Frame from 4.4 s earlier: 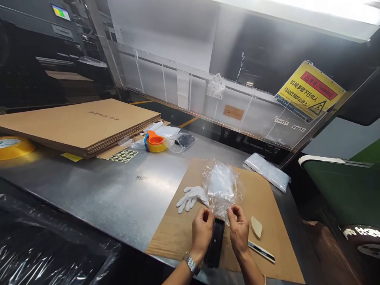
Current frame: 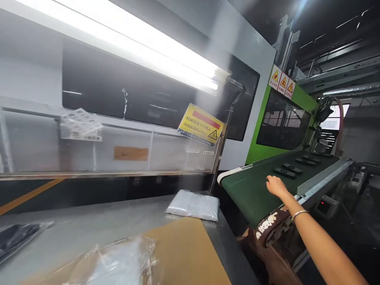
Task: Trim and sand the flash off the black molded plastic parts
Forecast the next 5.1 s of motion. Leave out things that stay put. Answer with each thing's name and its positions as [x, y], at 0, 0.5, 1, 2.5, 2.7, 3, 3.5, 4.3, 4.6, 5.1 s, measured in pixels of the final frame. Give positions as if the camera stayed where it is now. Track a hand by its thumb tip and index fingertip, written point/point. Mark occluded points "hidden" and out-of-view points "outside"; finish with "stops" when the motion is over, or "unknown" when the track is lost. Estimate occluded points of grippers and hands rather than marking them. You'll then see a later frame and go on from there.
black molded plastic part: [284, 173] [254, 214] outside hidden hidden hidden hidden hidden hidden hidden

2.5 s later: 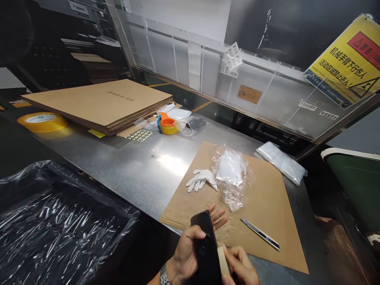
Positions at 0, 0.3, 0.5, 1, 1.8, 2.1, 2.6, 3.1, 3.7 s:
black molded plastic part: [206, 247] [212, 251] [207, 273] [204, 284] [205, 269] [207, 249] [206, 248] [196, 242] [207, 250]
beige wedge sanding block: [224, 262] [238, 256] [220, 248] [229, 267] [209, 262] [205, 278] [203, 277] [218, 265] [234, 225]
left hand: [207, 233]/[215, 207] [206, 211]/[225, 218] [212, 226]/[227, 268] [217, 245]/[225, 283] [210, 227]/[221, 228] [212, 223]/[220, 226] [205, 219]/[216, 216] [197, 220]/[204, 223] [213, 234]/[211, 225]
right hand: [224, 275]/[221, 244] [236, 270]/[236, 243] [226, 258]/[220, 234] [239, 278]/[221, 263] [214, 275]/[205, 257] outside/[198, 266] outside/[203, 264] [224, 275]/[217, 261] [255, 228]/[253, 222]

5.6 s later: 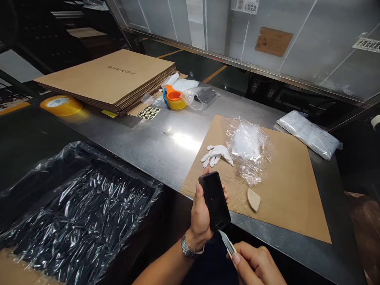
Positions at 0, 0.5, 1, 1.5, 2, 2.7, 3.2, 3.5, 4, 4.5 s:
black molded plastic part: [214, 201] [214, 201] [206, 202] [201, 204] [207, 203] [211, 206] [212, 206] [215, 206] [217, 208] [219, 208]
silver utility knife: hidden hidden [231, 249] [227, 252] [240, 237] [240, 241] [242, 241] stops
left hand: [199, 182]/[207, 170] [198, 184]/[205, 170] [183, 192]/[188, 173] [179, 201]/[182, 176] [192, 186]/[195, 174] [197, 185]/[204, 173] [199, 187]/[204, 174] [204, 183]/[209, 174] [208, 183]/[213, 175] [208, 183]/[212, 174]

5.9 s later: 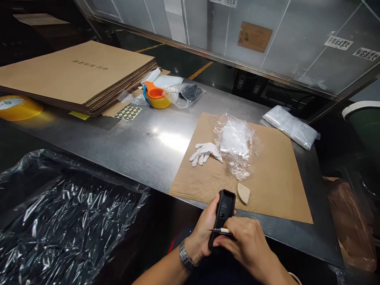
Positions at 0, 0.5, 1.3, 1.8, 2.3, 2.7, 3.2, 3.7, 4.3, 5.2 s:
black molded plastic part: [223, 217] [226, 230] [228, 231] [230, 219] [228, 213] [221, 193] [223, 188] stops
silver utility knife: [227, 231] [249, 201] [256, 205] [260, 216] [250, 210] [272, 187] [282, 193] stops
small clear plastic bag: hidden hidden hidden hidden hidden hidden hidden hidden [243, 150] [230, 167]
left hand: [221, 193]/[232, 207] [228, 201]/[239, 221] [231, 202]/[240, 211] [230, 197]/[233, 195] [224, 196]/[228, 191] [220, 177]/[222, 173] [219, 174]/[216, 166] [217, 169]/[217, 161] [246, 145]/[246, 144] [224, 159]/[227, 154]
right hand: [214, 238]/[227, 239] [237, 197]/[235, 208] [240, 206]/[239, 210] [243, 202]/[241, 200] [236, 202]/[235, 204] [271, 188]/[269, 185] [245, 156]/[244, 158] [240, 151]/[240, 149] [245, 149]/[244, 148] [232, 159]/[232, 164]

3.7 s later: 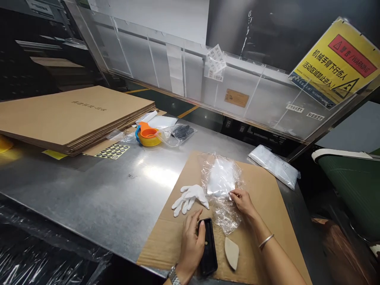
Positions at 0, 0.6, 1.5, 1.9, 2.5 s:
black molded plastic part: [208, 247] [208, 251] [208, 251] [208, 250] outside
small clear plastic bag: hidden [230, 194] [216, 220] [201, 216] [206, 240]
left hand: [202, 221]/[203, 209] [233, 189]/[233, 187] [210, 208]/[213, 203] [191, 217]/[197, 216] [200, 259]/[208, 253]
right hand: [228, 194]/[228, 191] [231, 193]/[231, 191] [217, 209]/[218, 215] [215, 259]/[215, 264] outside

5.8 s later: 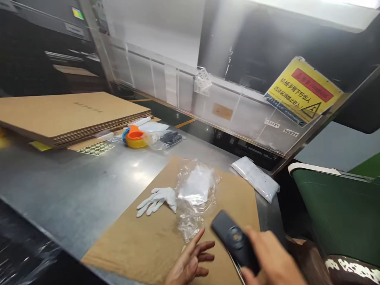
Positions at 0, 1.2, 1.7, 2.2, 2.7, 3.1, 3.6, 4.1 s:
black molded plastic part: [235, 240] outside outside outside outside outside outside outside
beige wedge sanding block: hidden outside outside outside outside outside outside [148, 281]
left hand: [191, 261]/[208, 233] outside outside/[134, 253] [123, 246]/[149, 243] [142, 274]/outside [152, 280]/outside [136, 254]/[149, 270] [141, 273]/[152, 261]
right hand: [244, 266]/[242, 231] outside outside/[121, 282] outside outside outside outside outside/[132, 271]

